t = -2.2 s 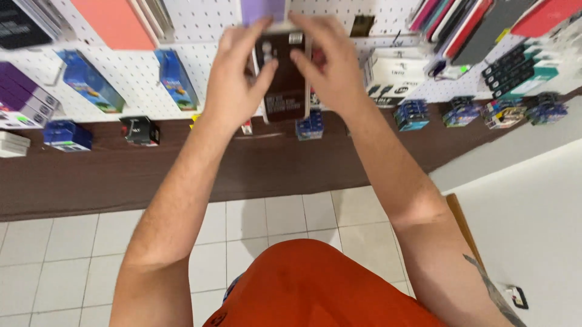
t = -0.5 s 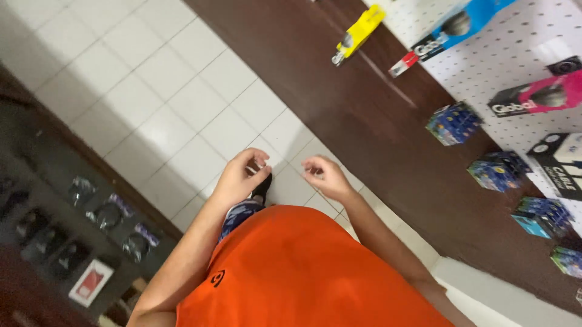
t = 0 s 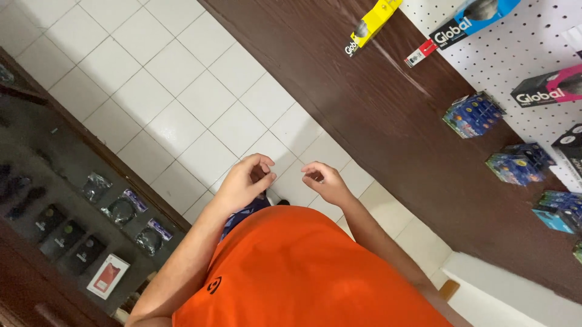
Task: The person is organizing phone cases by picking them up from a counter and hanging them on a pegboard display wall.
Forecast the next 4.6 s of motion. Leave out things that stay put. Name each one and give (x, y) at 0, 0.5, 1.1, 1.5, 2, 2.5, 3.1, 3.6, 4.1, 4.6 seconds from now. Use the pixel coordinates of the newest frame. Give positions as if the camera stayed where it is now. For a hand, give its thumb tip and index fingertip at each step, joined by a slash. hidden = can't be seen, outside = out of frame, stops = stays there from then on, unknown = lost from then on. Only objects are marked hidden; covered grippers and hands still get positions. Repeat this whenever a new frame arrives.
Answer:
left hand: (272, 180)/(273, 168) (203, 124)/(204, 113) (190, 24)/(194, 15) outside outside outside outside outside outside outside
right hand: (304, 180)/(303, 170) (254, 130)/(254, 122) (226, 66)/(231, 61) outside outside outside outside outside outside outside

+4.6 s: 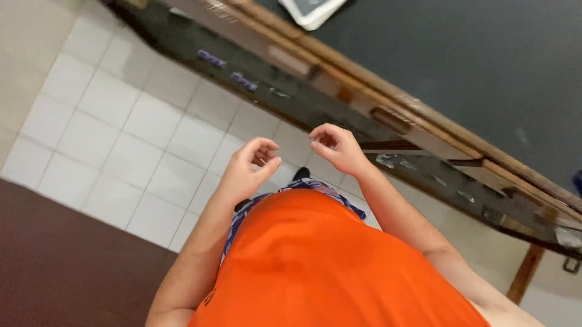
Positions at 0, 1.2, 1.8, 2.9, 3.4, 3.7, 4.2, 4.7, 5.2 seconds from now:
black G42 phone case in white packaging: (309, 5) (309, 5) (309, 5) outside outside outside outside outside outside
left hand: (277, 159)/(275, 145) (308, 61)/(308, 46) (310, 75)/(310, 54) (255, 29)/outside (254, 27)/outside (260, 32)/outside (257, 31)/outside (275, 31)/outside (318, 87)/(322, 48)
right hand: (312, 142)/(310, 135) (355, 92)/(358, 89) (349, 95)/(353, 92) stops

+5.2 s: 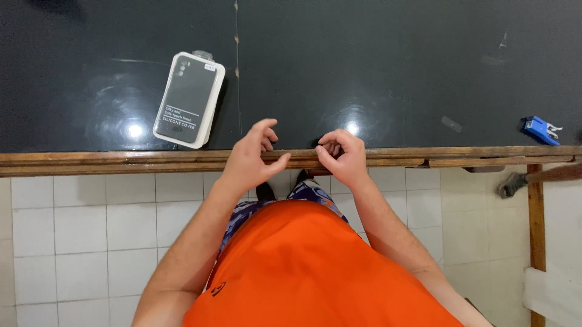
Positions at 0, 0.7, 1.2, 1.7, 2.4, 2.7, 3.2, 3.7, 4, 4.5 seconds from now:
black G42 phone case in white packaging: (189, 100) (189, 100) (189, 100) (189, 100) (297, 123) (323, 119) (319, 117) (320, 118) (318, 118) (315, 119)
left hand: (286, 158)/(275, 122) (284, 156)/(270, 118) (284, 156)/(273, 118) (224, 125)/(198, 103) (305, 167)/(266, 110) (304, 144)/(298, 119) (301, 146)/(292, 123) (303, 146)/(294, 128) (302, 143)/(293, 117) (299, 141)/(292, 112)
right hand: (319, 148)/(321, 144) (320, 147)/(321, 144) (321, 145)/(322, 143) (323, 145)/(323, 143) (316, 146)/(316, 130) (331, 123)/(327, 123) (336, 125)/(330, 126) (341, 125)/(331, 126) stops

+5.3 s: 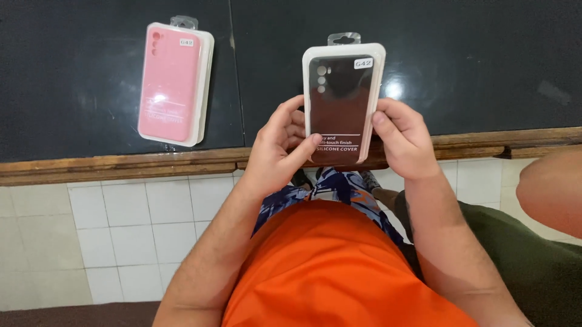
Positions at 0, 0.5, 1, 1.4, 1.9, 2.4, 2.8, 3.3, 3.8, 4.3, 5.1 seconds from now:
black G42 phone case in white packaging: (342, 105) (340, 103) (341, 110) (316, 121) (328, 143) (326, 142) (324, 143) (325, 107) (329, 103) (329, 107) (332, 103)
left hand: (317, 138)/(307, 95) (313, 134)/(301, 95) (348, 165)/(309, 97) (314, 177)/(316, 111) (293, 171)/(346, 136) (298, 175)/(342, 130) (293, 156)/(342, 142) (334, 149)/(294, 94) (311, 130)/(306, 92) (310, 132)/(307, 96) (305, 135)/(301, 94)
right hand: (376, 110)/(357, 112) (374, 111)/(359, 107) (355, 134)/(350, 115) (371, 140)/(350, 118) (355, 137)/(351, 131) (355, 135)/(353, 137) (355, 126)/(350, 130) (345, 137)/(345, 136) (346, 131)/(347, 133) (349, 135)/(352, 135) (353, 129)/(353, 136)

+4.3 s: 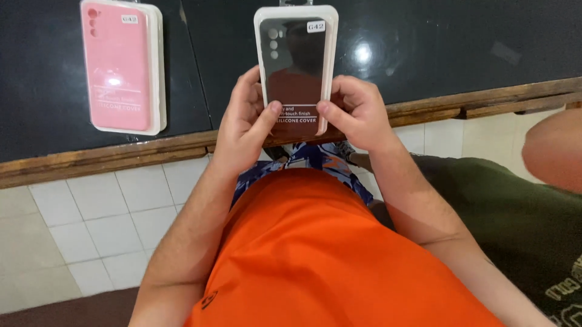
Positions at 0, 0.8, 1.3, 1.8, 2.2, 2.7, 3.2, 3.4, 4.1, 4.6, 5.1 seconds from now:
black G42 phone case in white packaging: (296, 74) (299, 70) (298, 70) (274, 55) (253, 69) (253, 67) (246, 67) (229, 79) (127, 164) (38, 129) outside
pink phone case in white packaging: (120, 67) (120, 67) (120, 67) (120, 67) (137, 77) (123, 72) stops
left hand: (278, 103)/(272, 64) (275, 105)/(266, 62) (276, 102)/(266, 60) (191, 104)/(128, 72) (176, 115)/(93, 88) (243, 114)/(205, 99) (275, 113)/(224, 89) (267, 126)/(213, 110) (127, 216)/(115, 194) (59, 163)/(64, 143) outside/(33, 150)
right hand: (319, 103)/(322, 103) (322, 96)/(322, 103) (323, 92)/(327, 61) (300, 80)/(304, 47) (278, 90)/(285, 39) (289, 90)/(283, 65) (299, 81)/(296, 50) (296, 85)/(291, 60) (161, 203)/(151, 183) (63, 195)/(67, 163) (2, 140)/(26, 130)

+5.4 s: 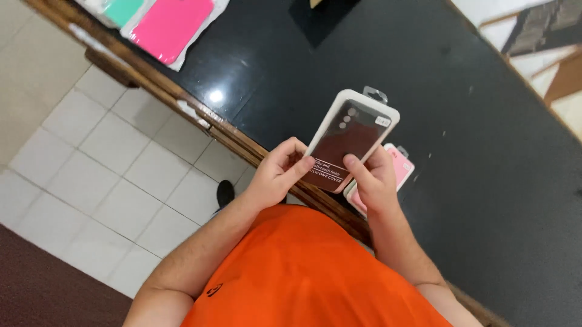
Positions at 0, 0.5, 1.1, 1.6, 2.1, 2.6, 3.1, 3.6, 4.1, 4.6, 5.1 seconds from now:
black G42 phone case in white packaging: (346, 142) (317, 152) (315, 151) (225, 124) (47, 227) outside outside outside outside hidden hidden
left hand: (318, 157)/(315, 163) (292, 167)/(299, 149) (290, 162)/(297, 149) (211, 154)/(214, 140) (16, 234)/outside outside outside outside outside unknown
right hand: (349, 155)/(346, 147) (317, 167)/(326, 150) (313, 174)/(334, 156) (245, 139)/(248, 114) (87, 226)/(60, 189) outside outside outside outside unknown

